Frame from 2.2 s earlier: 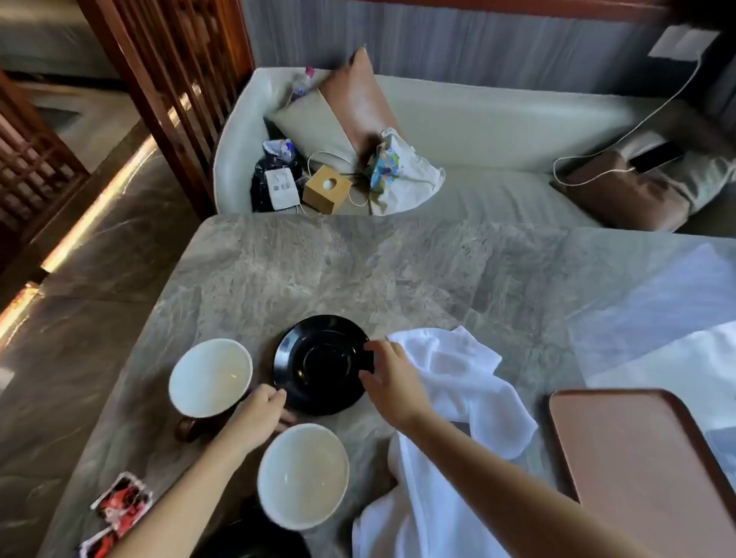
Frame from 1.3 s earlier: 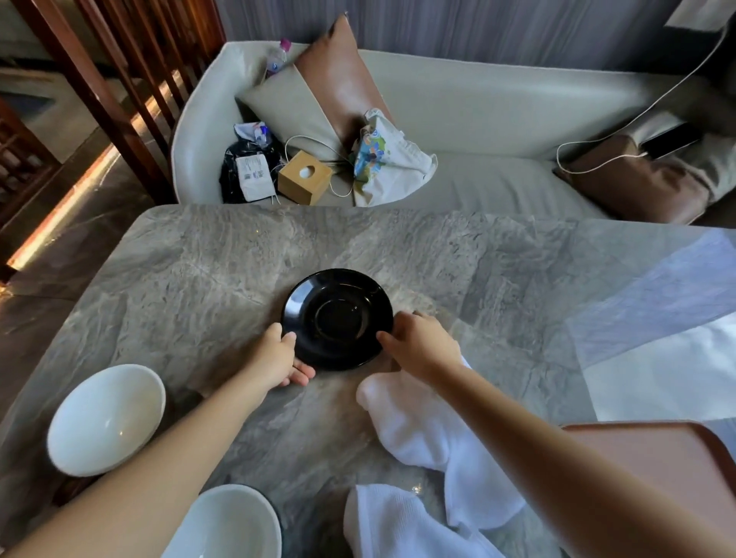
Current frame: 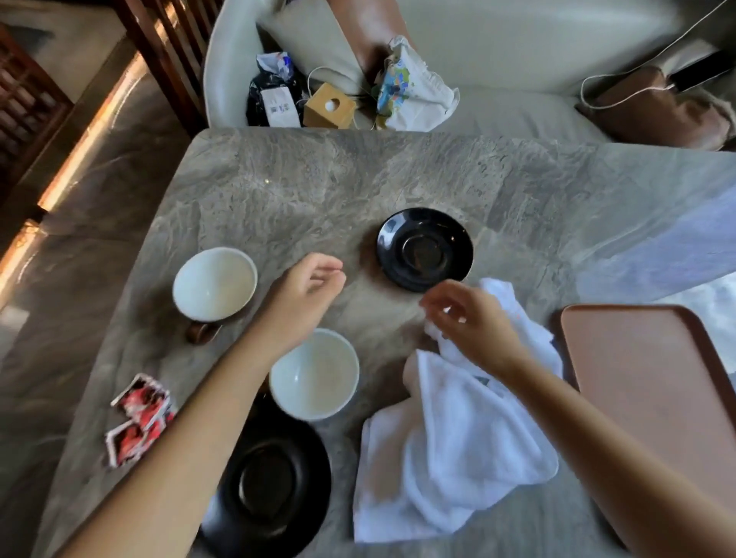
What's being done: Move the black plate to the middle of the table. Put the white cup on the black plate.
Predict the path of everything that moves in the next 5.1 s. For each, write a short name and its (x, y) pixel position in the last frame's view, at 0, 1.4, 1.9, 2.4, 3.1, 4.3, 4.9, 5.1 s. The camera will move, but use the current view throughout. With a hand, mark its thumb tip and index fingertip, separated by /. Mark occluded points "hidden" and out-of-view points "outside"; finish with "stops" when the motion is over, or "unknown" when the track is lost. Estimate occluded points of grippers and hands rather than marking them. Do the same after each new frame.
large matte black saucer: (265, 483) outside outside (418, 547) (415, 513) stops
black cup with white interior: (314, 375) (314, 375) (314, 375) (314, 375) (313, 367) (434, 245) (430, 239) (430, 239)
left hand: (341, 275)/(347, 268) outside/(326, 548) (349, 548)/(367, 524) (355, 534)/(362, 514) (272, 404)/(262, 362) (384, 249)/(390, 241) (380, 247)/(387, 238) (380, 246)/(384, 234)
right hand: (429, 308)/(421, 308) outside outside/(461, 557) (473, 550)/(463, 513) (339, 365)/(347, 329) (465, 252)/(452, 234) (458, 240)/(450, 223) (456, 240)/(450, 223)

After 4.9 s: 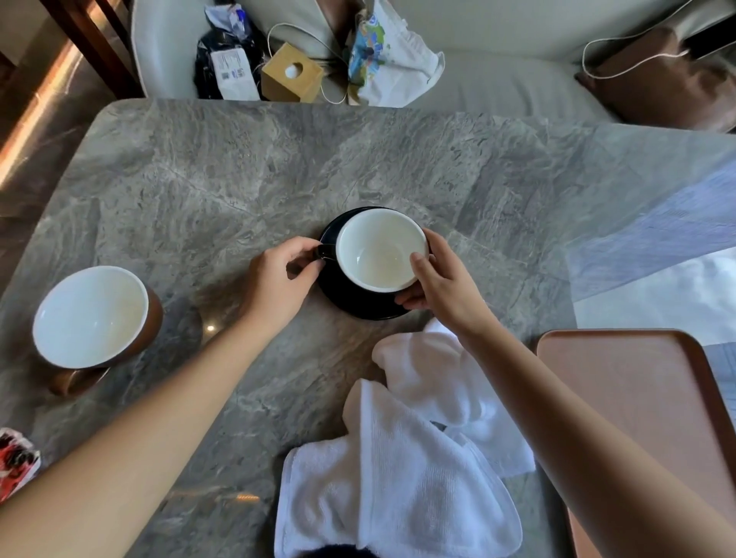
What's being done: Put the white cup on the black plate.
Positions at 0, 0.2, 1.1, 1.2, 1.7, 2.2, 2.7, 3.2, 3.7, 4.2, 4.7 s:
brown cup with white interior: (94, 319) (94, 319) (94, 319) (94, 319) (94, 319) (108, 316) (136, 359) (268, 548) outside outside outside
left hand: (318, 261)/(326, 249) (317, 260)/(325, 243) (295, 292)/(283, 238) (271, 300)/(258, 239) (44, 380)/outside (80, 391)/(86, 390) (85, 401)/(112, 406) outside/(206, 549) outside outside outside
right hand: (413, 253)/(406, 230) (412, 254)/(406, 230) (430, 257)/(448, 237) (426, 260)/(437, 233) (183, 323)/(188, 305) (158, 312)/(152, 279) (180, 360)/(174, 330) (322, 530)/(315, 500) outside outside outside

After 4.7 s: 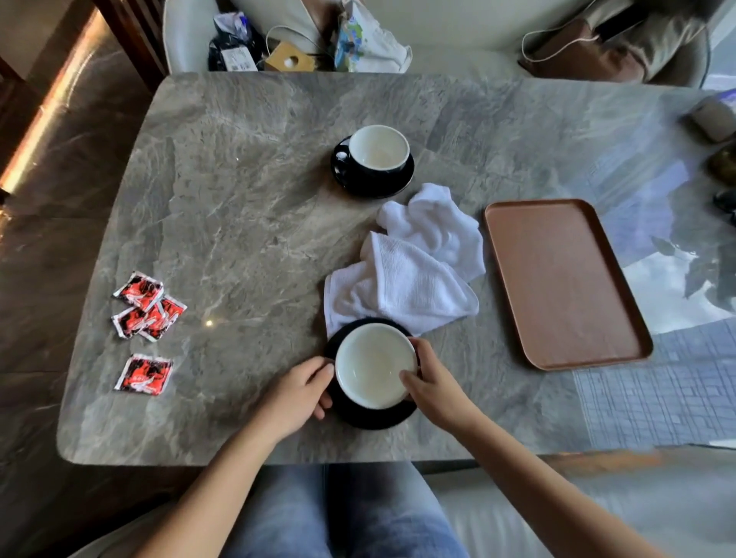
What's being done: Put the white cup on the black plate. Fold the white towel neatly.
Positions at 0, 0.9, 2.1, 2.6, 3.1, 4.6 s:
white towel: (399, 288) (399, 288) (404, 285) (403, 289) (417, 234) (265, 280)
left hand: (330, 363)/(341, 370) (321, 341)/(306, 289) (377, 280)/(383, 241) (384, 258)/(382, 262) (373, 199)/(338, 200) (154, 267)/(167, 271)
right hand: (404, 372)/(397, 342) (379, 343)/(388, 297) (382, 301)/(391, 271) (447, 245)/(434, 251) (550, 153)/(539, 155) (336, 234)/(334, 235)

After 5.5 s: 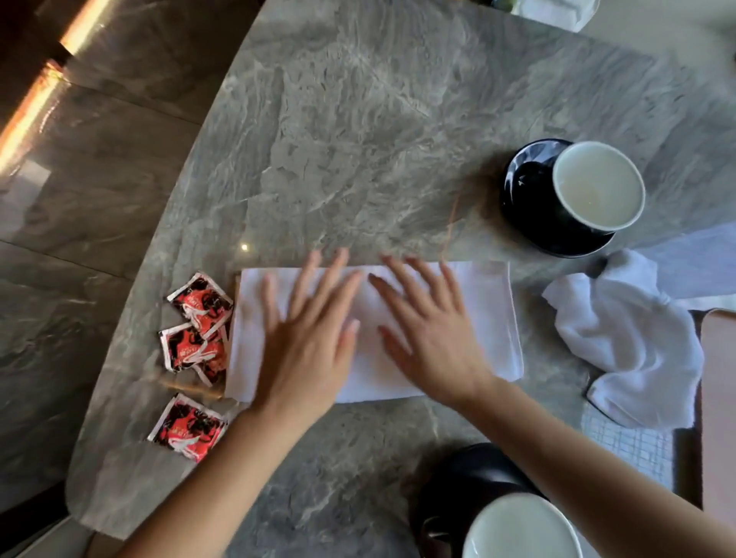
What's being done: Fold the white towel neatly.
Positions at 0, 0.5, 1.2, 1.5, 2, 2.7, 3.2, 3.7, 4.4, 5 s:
white towel: (374, 331) (372, 332) (398, 350) (426, 345) (398, 313) (360, 298) (361, 295) (361, 293) (368, 285) (378, 329)
left hand: (350, 319)/(354, 270) (349, 331)/(334, 280) (382, 345)/(374, 292) (426, 309)/(427, 261) (386, 301)/(349, 255) (365, 230)/(353, 193) (339, 445)/(339, 422) (312, 424)/(325, 412) (341, 392)/(330, 392) (326, 286)/(324, 273)
right hand: (382, 324)/(377, 276) (389, 338)/(385, 282) (443, 331)/(427, 301) (458, 320)/(438, 296) (416, 276)/(414, 247) (389, 339)/(379, 273) (421, 428)/(414, 421) (432, 401)/(419, 399) (446, 359)/(448, 349) (435, 275)/(435, 283)

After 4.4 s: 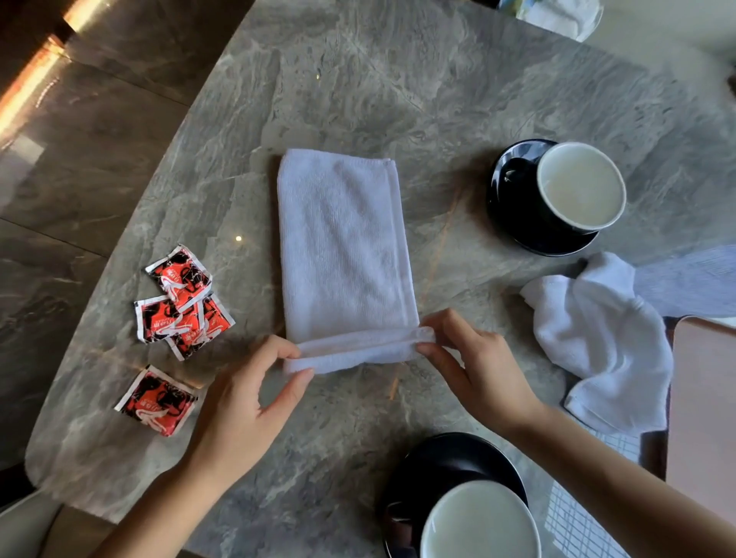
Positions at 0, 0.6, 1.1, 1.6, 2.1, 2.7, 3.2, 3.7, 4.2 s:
white towel: (347, 267) (355, 311) (356, 303) (351, 303) (349, 304) (353, 302) (361, 287) (396, 308) (387, 306)
left hand: (312, 369)/(301, 370) (304, 263)/(302, 251) (301, 234)/(297, 217) (333, 304)/(336, 259) (327, 314)/(307, 251) (331, 382)/(328, 340) (337, 361)/(346, 331) (397, 350)/(403, 349) (350, 327)/(361, 350)
right hand: (419, 343)/(422, 334) (415, 262)/(415, 270) (407, 251)/(411, 219) (331, 320)/(352, 253) (373, 315)/(383, 255) (412, 361)/(414, 332) (438, 294)/(428, 291) (420, 231)/(415, 242) (399, 220)/(404, 233)

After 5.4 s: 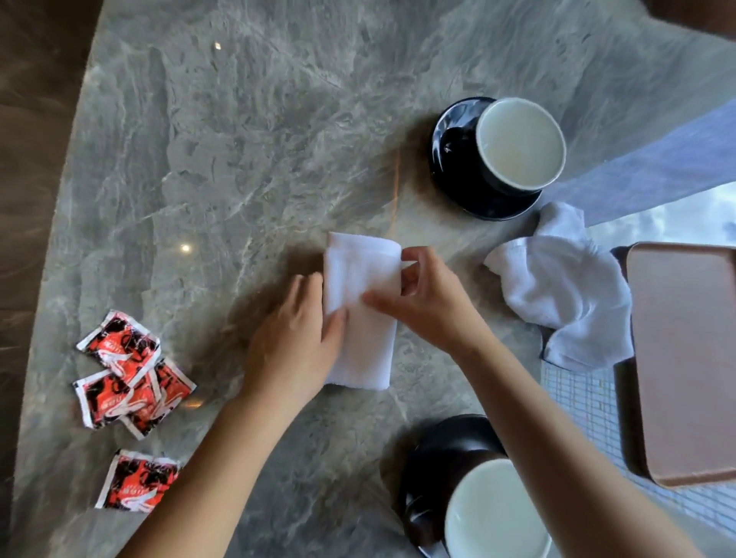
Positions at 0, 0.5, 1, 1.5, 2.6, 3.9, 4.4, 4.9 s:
white towel: (361, 311) (408, 283) (625, 216) (585, 148) (577, 157) stops
white towel: (566, 285) (566, 285) (566, 285) (566, 285) (545, 307) (346, 288) (302, 159) (340, 367)
left hand: (342, 302)/(321, 302) (403, 275)/(404, 262) (629, 212)/(594, 200) (608, 219)/(583, 178) (517, 308)/(498, 269) (169, 254)/(165, 256) outside (207, 396)/(204, 398)
right hand: (361, 292)/(391, 256) (438, 238)/(429, 221) (624, 222)/(607, 188) (589, 148)/(595, 132) (571, 230)/(551, 220) (502, 187)/(482, 215) (672, 62)/(581, 98) (494, 305)/(460, 321)

